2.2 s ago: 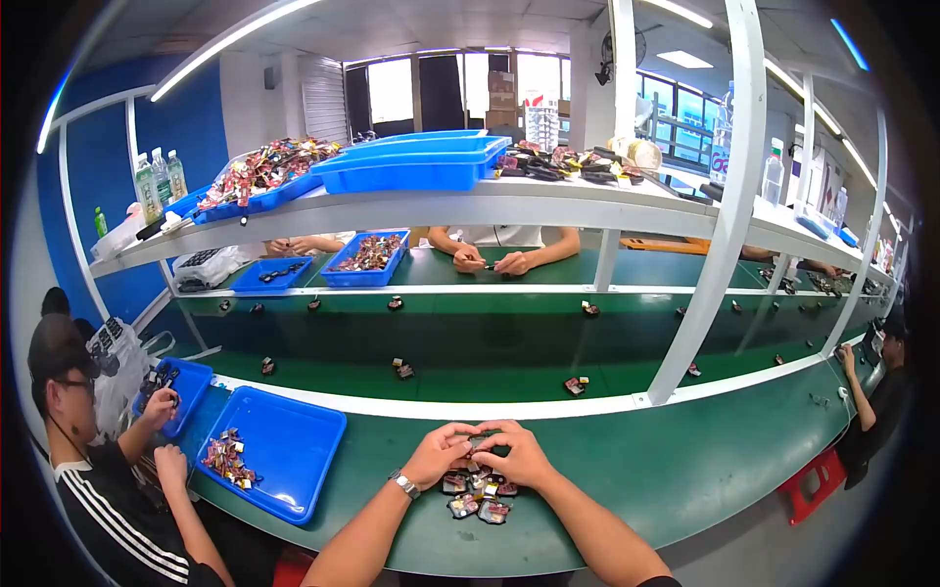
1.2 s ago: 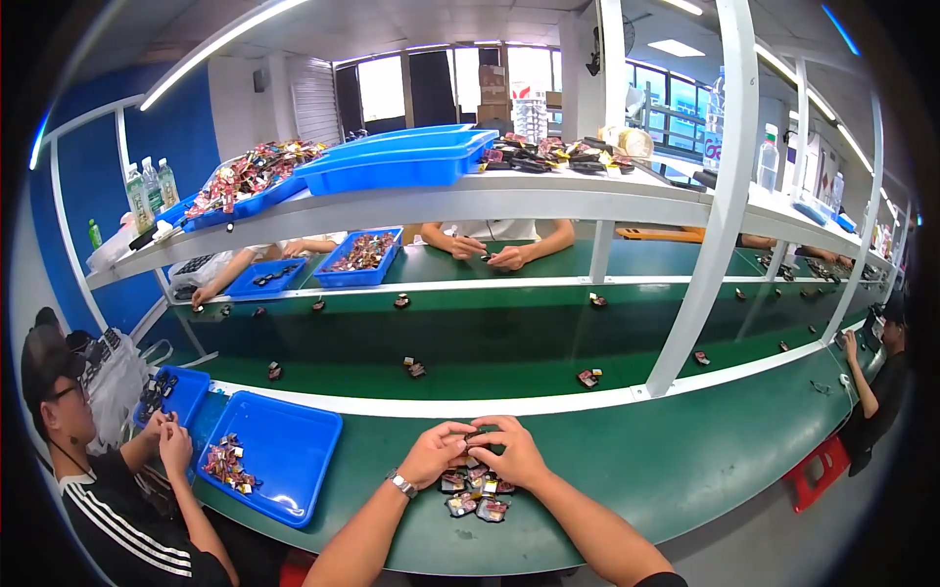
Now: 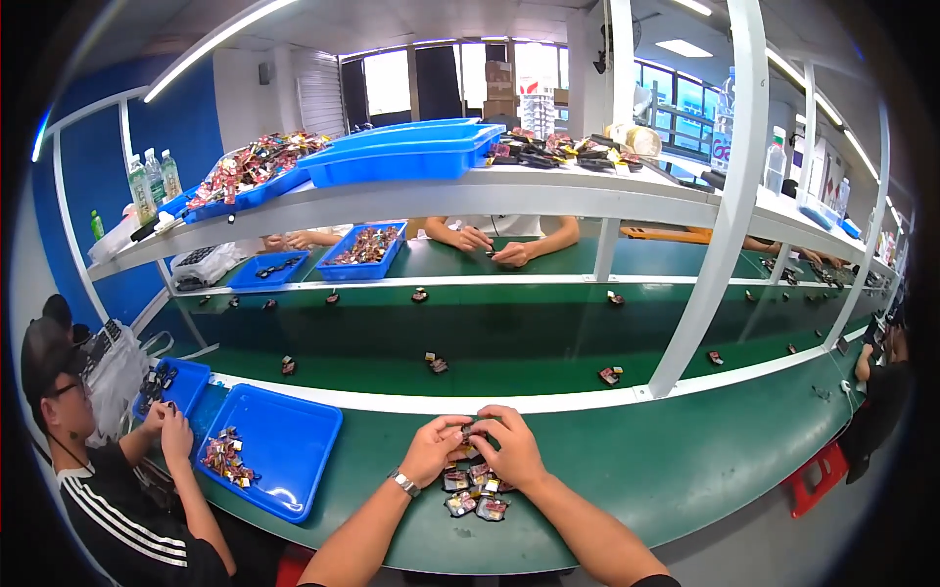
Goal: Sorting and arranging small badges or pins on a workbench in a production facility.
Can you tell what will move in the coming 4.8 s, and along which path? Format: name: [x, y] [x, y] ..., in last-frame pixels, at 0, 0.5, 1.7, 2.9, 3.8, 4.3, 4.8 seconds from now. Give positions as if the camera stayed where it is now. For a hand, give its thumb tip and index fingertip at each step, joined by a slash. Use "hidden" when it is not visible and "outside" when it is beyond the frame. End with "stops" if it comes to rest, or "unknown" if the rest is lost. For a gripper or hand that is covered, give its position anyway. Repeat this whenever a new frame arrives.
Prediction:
black plastic shell with circuit board: [473, 431] [468, 436] [477, 433] [497, 409] [553, 376] stops
black plastic shell with circuit board: [436, 364] [436, 364] [436, 364] [436, 364] [458, 417] [445, 453] [453, 452]
left hand: [460, 434]/[468, 422] [463, 434]/[470, 423] [466, 438]/[469, 430] [448, 423]/[446, 410] [440, 415]/[447, 412] [458, 435]/[471, 421] [464, 440]/[471, 421]
right hand: [476, 439]/[475, 427] [480, 441]/[476, 432] [474, 435]/[476, 424] [507, 404]/[508, 399] [484, 420]/[492, 386] [482, 449]/[470, 419] [478, 447]/[475, 440]

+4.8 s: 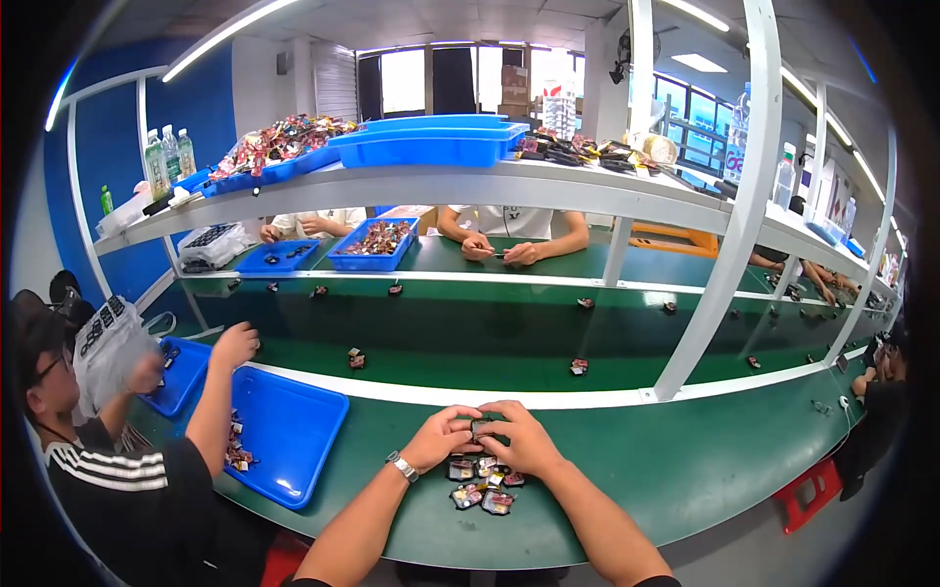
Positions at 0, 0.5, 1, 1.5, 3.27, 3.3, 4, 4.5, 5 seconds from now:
black plastic shell with circuit board: [480, 430] [489, 429] [494, 425] [497, 420] stops
right hand: [485, 441]/[482, 433] [483, 447]/[480, 440] [479, 438]/[477, 431] [479, 435]/[476, 426] [478, 434]/[473, 420] [479, 434]/[475, 419] [480, 430]/[481, 419] stops

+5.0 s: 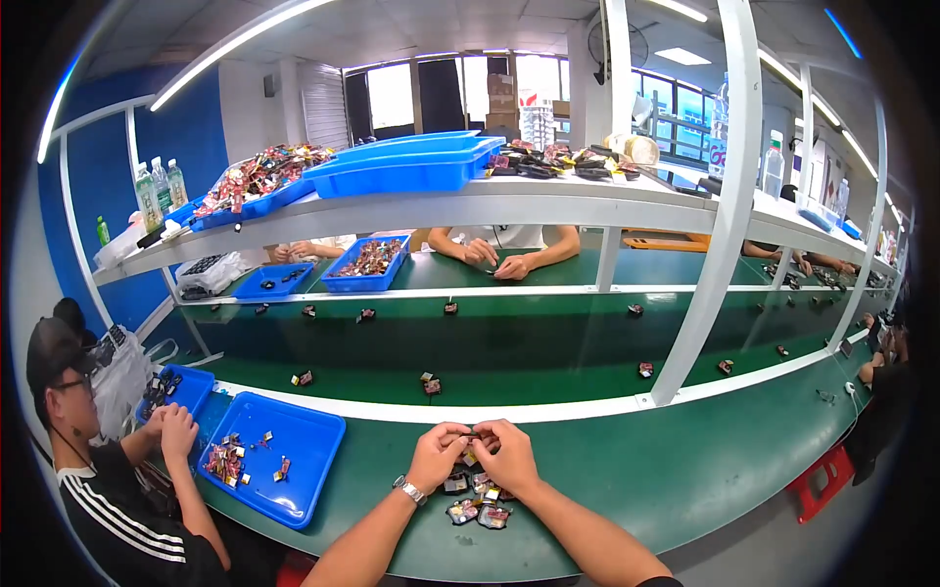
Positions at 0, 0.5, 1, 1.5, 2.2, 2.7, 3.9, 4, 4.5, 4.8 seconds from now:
black plastic shell with circuit board: [472, 437] [478, 439] [486, 438] [498, 393] [577, 381] stops
black plastic shell with circuit board: [430, 384] [430, 384] [430, 384] [430, 384] [397, 418] [432, 467] [449, 457] [446, 456] [456, 461] [470, 456]
left hand: [465, 441]/[467, 432] [463, 444]/[469, 428] [462, 437]/[464, 430] [437, 423]/[438, 413] [427, 417]/[433, 415] [455, 433]/[465, 415] [467, 448]/[474, 426] stops
right hand: [477, 441]/[478, 429] [475, 442]/[475, 436] [475, 440]/[477, 430] [519, 379]/[524, 376] [468, 412]/[473, 385] [484, 442]/[479, 422] [483, 451]/[481, 445] stops

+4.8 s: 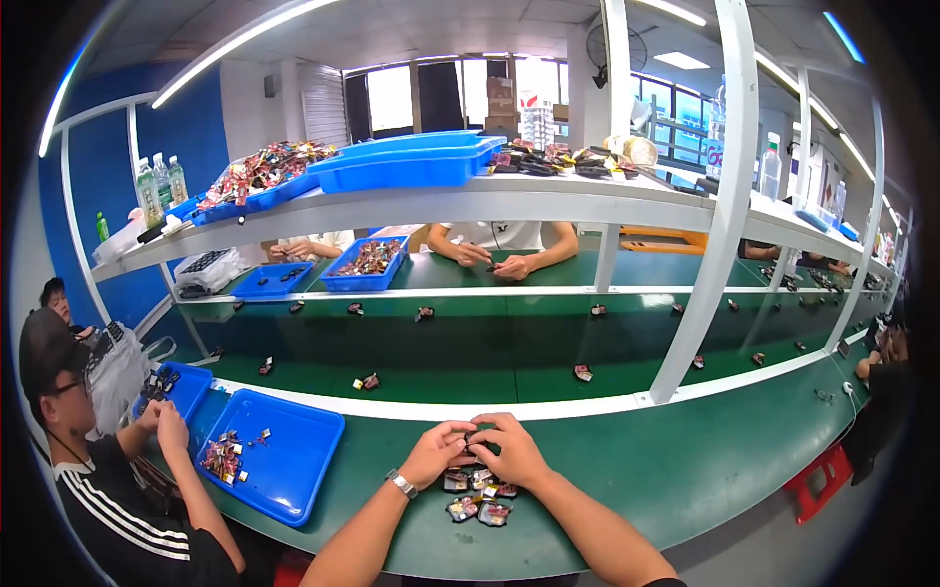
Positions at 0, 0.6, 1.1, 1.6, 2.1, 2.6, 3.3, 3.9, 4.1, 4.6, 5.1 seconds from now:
black plastic shell with circuit board: [476, 439] [474, 439] [473, 435] [471, 435] [469, 435] [468, 435] [471, 435] [521, 388] [528, 387] [546, 385] [546, 385]
black plastic shell with circuit board: [369, 382] [369, 382] [369, 382] [369, 382] [369, 382] [369, 382] [369, 382] [369, 382] [369, 382] [364, 402] [428, 446]
left hand: [464, 443]/[473, 429] [463, 441]/[471, 429] [461, 440]/[468, 427] [460, 437]/[467, 423] [463, 437]/[469, 424] [463, 438]/[469, 427] [465, 437]/[467, 431] [435, 415]/[441, 415] [436, 415]/[441, 416] [424, 411]/[428, 411] [462, 437]/[474, 427]
right hand: [476, 448]/[474, 442] [474, 449]/[471, 441] [471, 446]/[466, 436] [478, 442]/[474, 431] [475, 441]/[476, 430] [475, 443]/[476, 434] [477, 439]/[479, 425] [523, 378]/[530, 376] [482, 382]/[493, 363] [462, 406]/[465, 376] [484, 454]/[472, 423]

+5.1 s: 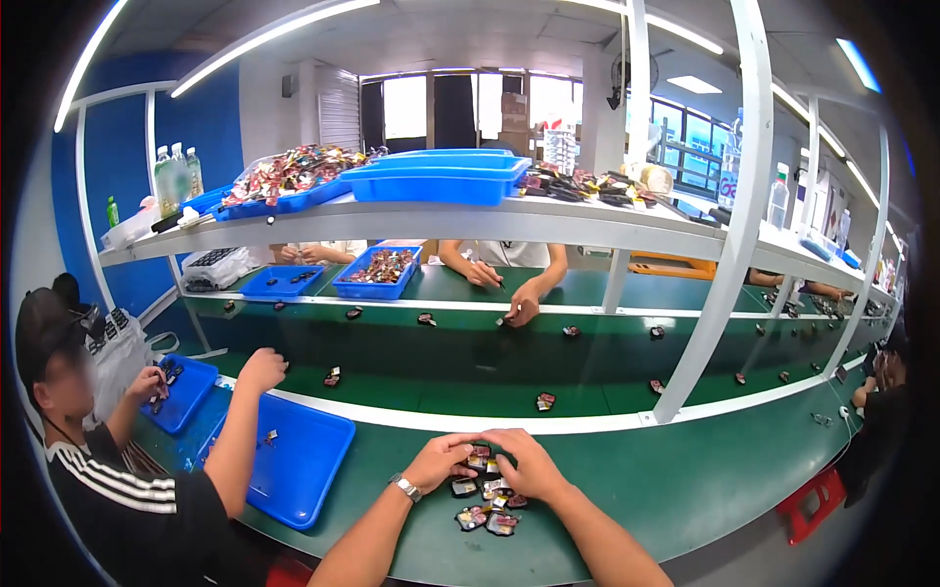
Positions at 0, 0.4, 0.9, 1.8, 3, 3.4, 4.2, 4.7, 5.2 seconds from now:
right hand: [493, 465]/[483, 435] [488, 463]/[491, 455] [489, 461]/[489, 455] [484, 464]/[483, 456] [486, 462]/[479, 452] [485, 460]/[479, 452] [488, 454]/[488, 447] stops

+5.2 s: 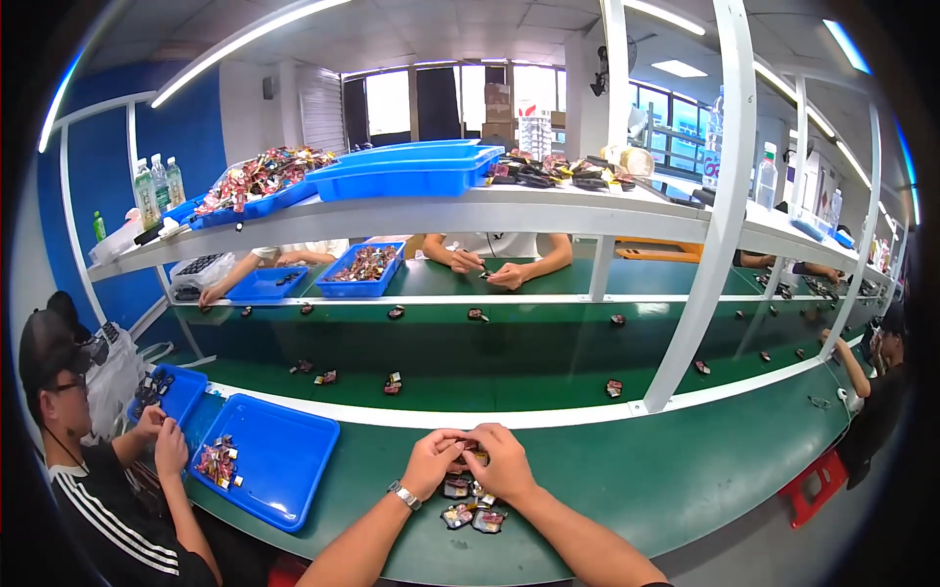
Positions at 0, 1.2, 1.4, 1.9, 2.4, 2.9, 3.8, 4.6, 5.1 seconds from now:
black plastic shell with circuit board: [470, 446] [535, 396] [544, 389] stops
black plastic shell with circuit board: [392, 384] [392, 384] [386, 386] [410, 448] [459, 449] [461, 446] [464, 450] [466, 448] [466, 441]
left hand: [460, 444]/[466, 437] [421, 419]/[421, 414] [412, 419]/[410, 414] [440, 424]/[459, 429] [455, 445]/[463, 430] [460, 450]/[468, 432] [462, 454]/[472, 437] [459, 449]/[468, 435] [455, 448]/[462, 433]
right hand: [469, 450]/[469, 438] [482, 372]/[494, 362] [407, 393]/[435, 379] [463, 457]/[457, 423] [475, 450]/[470, 437] [480, 454]/[477, 447] [475, 461]/[472, 454] [471, 454]/[467, 446] [465, 457]/[460, 446]

